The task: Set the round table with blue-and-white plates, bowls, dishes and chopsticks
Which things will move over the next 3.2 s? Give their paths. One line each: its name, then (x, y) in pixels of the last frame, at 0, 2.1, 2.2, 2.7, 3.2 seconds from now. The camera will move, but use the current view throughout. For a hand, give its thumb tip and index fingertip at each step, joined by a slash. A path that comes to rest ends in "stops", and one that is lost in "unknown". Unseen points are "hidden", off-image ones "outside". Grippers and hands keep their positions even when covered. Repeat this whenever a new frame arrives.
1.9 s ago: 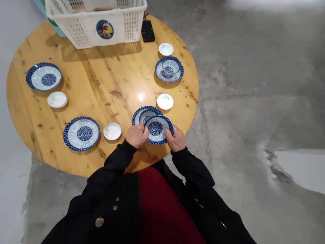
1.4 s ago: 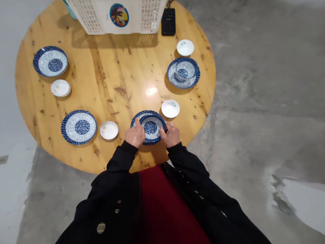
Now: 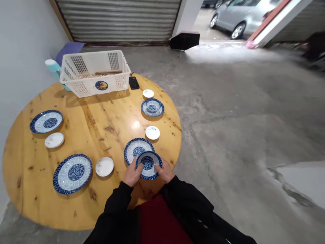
blue-and-white bowl: (149, 165) (184, 103) (175, 99) (159, 100) (156, 103)
left hand: (142, 163)/(141, 157) (178, 105)/(176, 107) (170, 103)/(169, 106) (157, 104)/(157, 108) (154, 106)/(149, 109)
right hand: (156, 166)/(152, 161) (187, 100)/(184, 101) (179, 96)/(177, 97) (162, 96)/(159, 98) (158, 98)/(152, 98)

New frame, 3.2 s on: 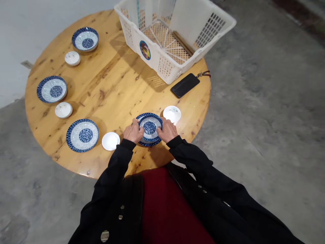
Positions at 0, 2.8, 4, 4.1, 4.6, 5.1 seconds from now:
blue-and-white bowl: (150, 128) (185, 178) (269, 90) (271, 72) outside (153, 20)
left hand: (141, 128)/(137, 122) (188, 182)/(184, 169) (287, 83)/(264, 80) (294, 61)/(268, 61) outside (155, 12)/(151, 19)
right hand: (159, 128)/(159, 119) (203, 191)/(192, 172) (288, 91)/(272, 91) (290, 71)/(274, 72) outside (161, 19)/(160, 13)

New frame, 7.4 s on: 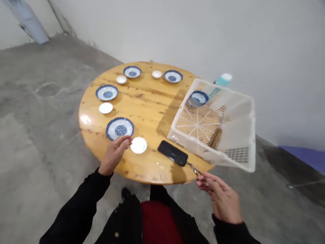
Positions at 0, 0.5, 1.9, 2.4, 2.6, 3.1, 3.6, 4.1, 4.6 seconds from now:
left hand: (130, 141)/(133, 140) (75, 210)/(84, 206) (24, 126)/(34, 131) (42, 105)/(51, 111) (42, 90)/(48, 97) (67, 75)/(72, 84) (78, 58)/(82, 66) (95, 60)/(98, 66) (115, 55)/(116, 61)
right hand: (206, 177)/(204, 175) (105, 199)/(110, 197) (39, 131)/(42, 131) (51, 109)/(52, 109) (56, 93)/(55, 91) (75, 81)/(75, 81) (80, 65)/(80, 64) (94, 64)/(95, 64) (111, 61)/(112, 63)

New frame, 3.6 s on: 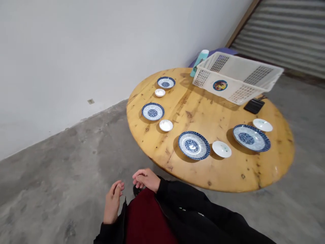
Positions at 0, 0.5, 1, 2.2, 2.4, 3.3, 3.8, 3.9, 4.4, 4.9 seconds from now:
blue-and-white plate: (166, 83) (166, 83) (166, 83) (166, 81) (164, 86) (152, 112) (153, 112) (153, 112) (155, 112) (145, 112)
left hand: (122, 182)/(122, 182) (129, 149)/(131, 151) (132, 117)/(132, 122) (160, 79)/(159, 79) unknown
right hand: (136, 179)/(134, 179) (134, 153)/(133, 153) (141, 124)/(140, 126) (143, 113)/(143, 120) (148, 111)/(148, 117) (153, 114)/(150, 117) (154, 116)/(151, 120) (154, 116)/(151, 120) (155, 115)/(155, 116) (145, 118)/(145, 118)

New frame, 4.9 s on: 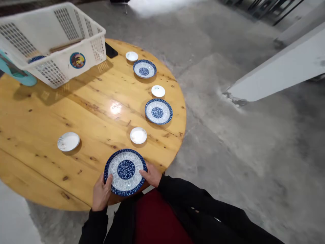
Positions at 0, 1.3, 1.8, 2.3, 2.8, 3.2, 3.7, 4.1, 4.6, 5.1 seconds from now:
blue-and-white plate: (126, 172) (225, 127) (185, 103) (170, 103) (165, 105) (164, 104) (164, 102) (174, 102) (198, 84) (220, 59)
left hand: (113, 174)/(113, 175) (198, 134)/(199, 140) (169, 119)/(171, 122) (159, 117)/(161, 118) (157, 120)/(155, 122) (157, 120)/(155, 123) (154, 118)/(152, 124) (161, 114)/(156, 119) (180, 98)/(176, 102) (203, 72)/(200, 76)
right hand: (141, 171)/(139, 171) (223, 130)/(218, 132) (188, 106)/(189, 108) (174, 103)/(175, 104) (169, 106)/(164, 102) (167, 107)/(162, 102) (164, 107)/(162, 107) (171, 106)/(167, 106) (194, 89)/(187, 92) (217, 64)/(211, 69)

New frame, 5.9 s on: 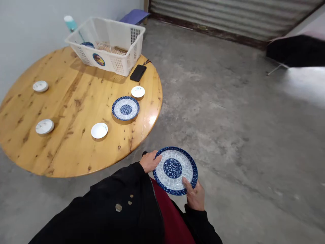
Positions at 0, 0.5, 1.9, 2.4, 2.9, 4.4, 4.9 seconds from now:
blue-and-white plate: (174, 170) (173, 140) (133, 108) (127, 110) (127, 111) (130, 116) (144, 113)
left hand: (161, 156)/(159, 159) (158, 133)/(157, 138) (122, 116)/(124, 119) (118, 118)/(118, 120) (118, 118)/(115, 119) (119, 115)/(118, 119) (132, 111)/(129, 114)
right hand: (184, 176)/(184, 175) (182, 141)/(182, 142) (138, 101)/(140, 102) (133, 104)/(135, 101) (133, 104)/(132, 100) (136, 108)/(136, 110) unknown

